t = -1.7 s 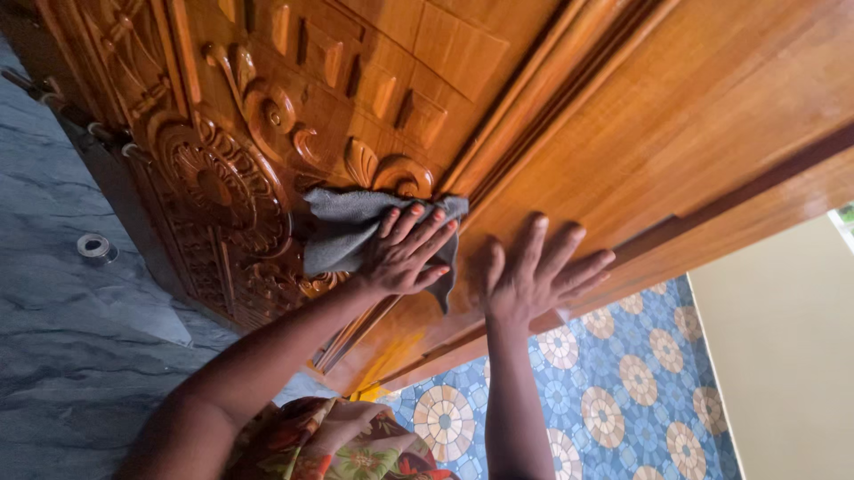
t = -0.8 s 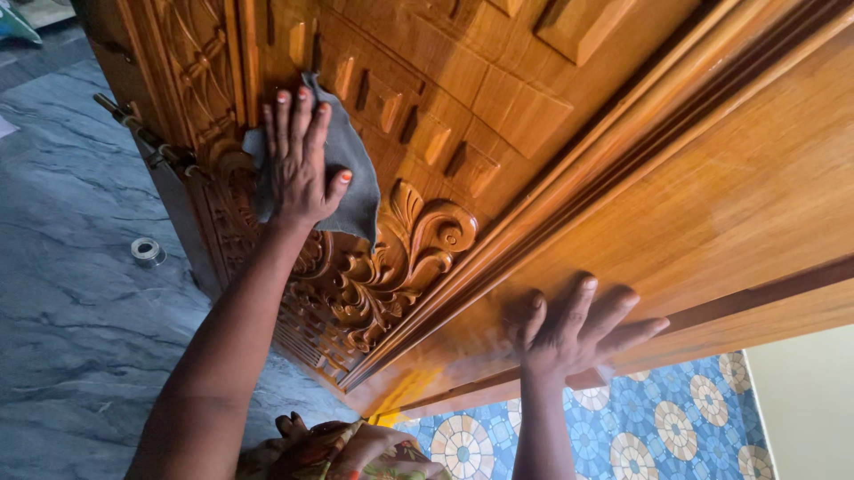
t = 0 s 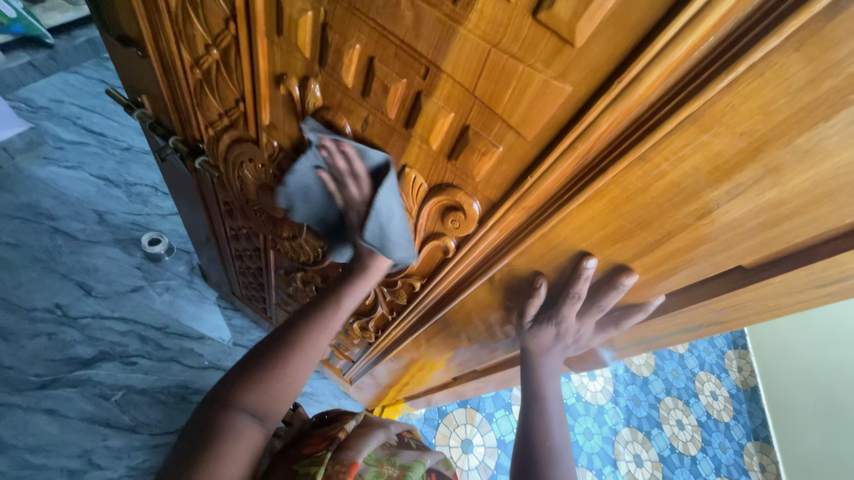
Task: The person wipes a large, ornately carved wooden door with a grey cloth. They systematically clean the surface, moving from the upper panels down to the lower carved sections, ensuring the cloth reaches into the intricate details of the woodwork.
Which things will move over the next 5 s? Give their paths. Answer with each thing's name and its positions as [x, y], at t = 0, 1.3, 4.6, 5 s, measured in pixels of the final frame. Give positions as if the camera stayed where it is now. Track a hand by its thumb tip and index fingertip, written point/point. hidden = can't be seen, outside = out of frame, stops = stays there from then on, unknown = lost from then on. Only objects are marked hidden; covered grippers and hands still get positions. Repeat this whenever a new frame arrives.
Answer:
grey cloth: [347, 196] [385, 267] [291, 93] [281, 114]
left hand: [403, 182]/[337, 149] [415, 274]/[430, 254] [315, 88]/[316, 29] [342, 122]/[290, 50]
right hand: [539, 282]/[596, 261] [542, 287]/[594, 263] [538, 301]/[589, 292] [529, 320]/[585, 310]

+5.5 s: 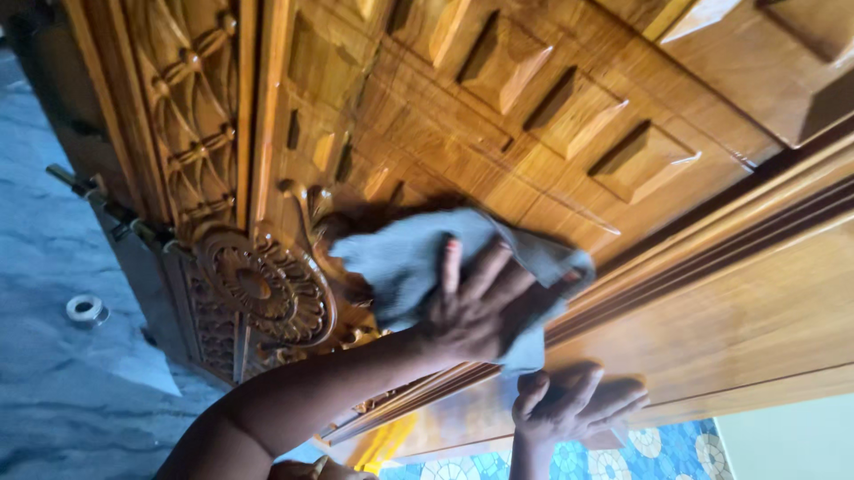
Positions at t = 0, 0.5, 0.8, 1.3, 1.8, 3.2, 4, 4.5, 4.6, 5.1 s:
grey cloth: [454, 273] [410, 297] [361, 288] [405, 336] [476, 334] [596, 307] [476, 370] [536, 377] [579, 371] [499, 338]
left hand: [531, 312]/[558, 273] [462, 337]/[466, 291] [419, 316]/[427, 274] [450, 365]/[463, 336] [501, 393]/[536, 365] [482, 359]/[491, 306] [490, 343]/[506, 296] [492, 346]/[509, 301] [493, 355]/[509, 303] [472, 360]/[488, 319]
right hand: [544, 380]/[601, 369] [542, 382]/[601, 374] [546, 381]/[603, 371] [552, 382]/[604, 373] [450, 416]/[496, 396] [571, 288]/[622, 258] [454, 355]/[472, 339] [519, 369]/[565, 363] [563, 361]/[617, 352] [476, 336]/[491, 311]

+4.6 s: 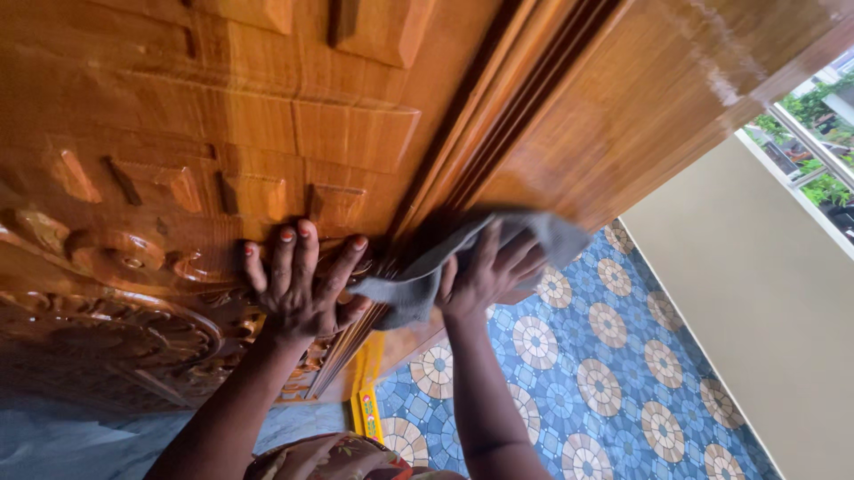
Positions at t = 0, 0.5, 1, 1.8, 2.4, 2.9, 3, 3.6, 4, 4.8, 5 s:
grey cloth: [467, 260] [377, 270] [369, 325] [376, 285] [383, 305] [400, 264] [391, 280] [377, 319] [397, 269] [453, 298] [402, 338]
left hand: [365, 298]/[354, 237] [350, 313]/[338, 268] [358, 336]/[333, 268] [362, 334]/[340, 280] [356, 331]/[343, 283] [338, 325]/[337, 289] [338, 325]/[334, 291] [349, 331]/[329, 285] [337, 315]/[321, 297] [351, 341]/[340, 307] [358, 335]/[347, 296]
right hand: [449, 259]/[495, 222] [350, 283]/[357, 246] [336, 330]/[342, 301] [343, 305]/[341, 274] [348, 308]/[357, 278] [385, 245]/[396, 217] [361, 286]/[376, 256] [339, 332]/[354, 289] [352, 272]/[366, 235] [424, 281]/[472, 252] [379, 333]/[400, 303]

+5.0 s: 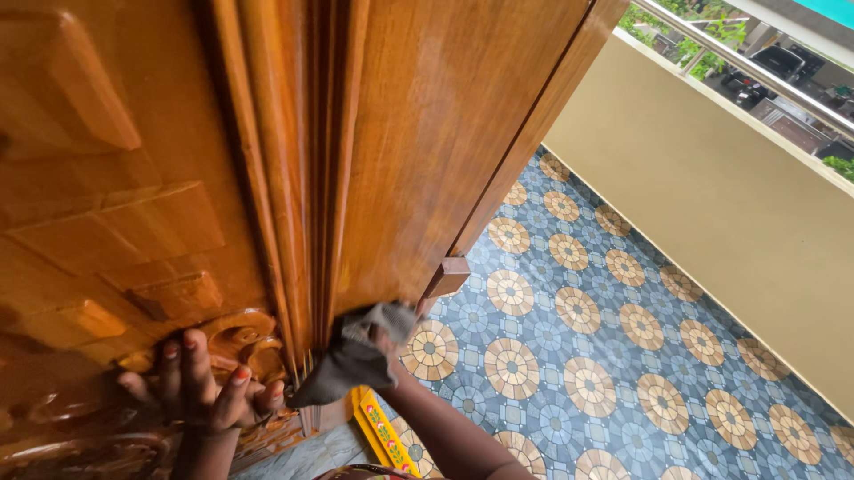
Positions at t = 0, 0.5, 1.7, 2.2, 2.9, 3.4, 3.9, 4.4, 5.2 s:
grey cloth: [358, 353] [372, 307] [141, 365] [214, 363] [37, 434] outside [200, 357] [163, 397] outside
left hand: [276, 390]/[236, 363] [273, 379]/[241, 343] [191, 395]/[90, 353] [316, 338]/[296, 304] [44, 410]/outside outside [294, 329]/[241, 296] [234, 361]/[182, 342] outside
right hand: [333, 357]/[342, 320] [344, 307]/[368, 268] [202, 389]/[182, 346] [309, 358]/[304, 280] [322, 369]/[324, 310] [292, 336]/[304, 280] [284, 340]/[284, 284] [300, 342]/[288, 289] [305, 338]/[296, 292]

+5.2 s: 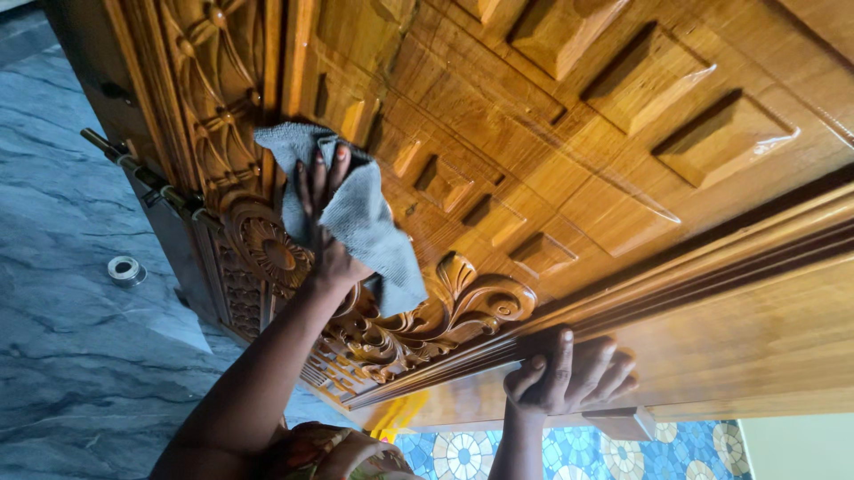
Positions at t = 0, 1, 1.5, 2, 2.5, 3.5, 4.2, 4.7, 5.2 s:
grey cloth: [344, 213] [318, 230] [373, 261] [407, 303] hidden hidden hidden hidden hidden
left hand: [385, 207]/[373, 173] [360, 237]/[355, 226] [419, 275]/[406, 258] [447, 323]/[439, 285] unknown
right hand: [541, 361]/[567, 330] [543, 351]/[559, 325] [544, 350]/[558, 325] [545, 351]/[550, 322] [542, 352]/[545, 323] [530, 363]/[536, 339] [530, 364]/[533, 339] [534, 364]/[534, 340] [540, 368]/[544, 346]

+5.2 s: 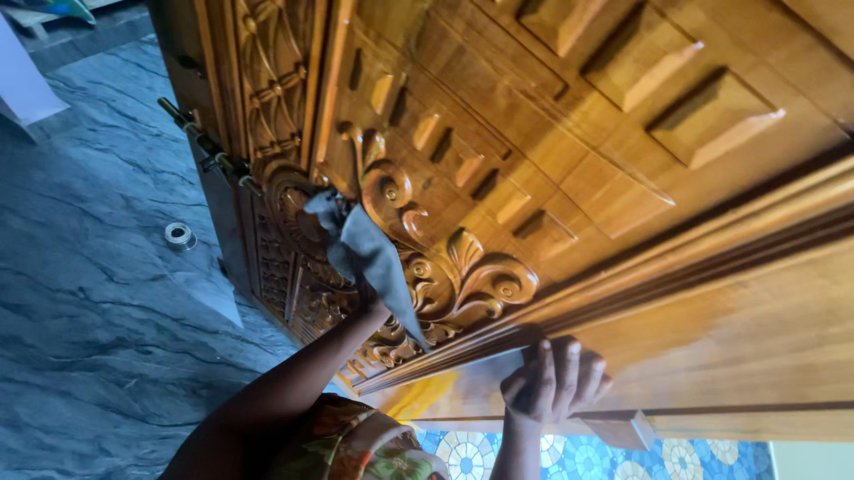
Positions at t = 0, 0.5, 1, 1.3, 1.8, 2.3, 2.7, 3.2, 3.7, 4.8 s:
grey cloth: hidden hidden hidden hidden hidden [419, 258] [347, 191] [482, 285] [462, 287] [440, 298]
right hand: [540, 363]/[547, 342] [532, 356]/[548, 336] [522, 330]/[574, 333] [483, 314]/[543, 308] [496, 300]/[538, 310] [483, 303]/[522, 292] [486, 303]/[512, 285] [446, 361]/[460, 340] [455, 301]/[529, 300] [439, 315]/[457, 284]

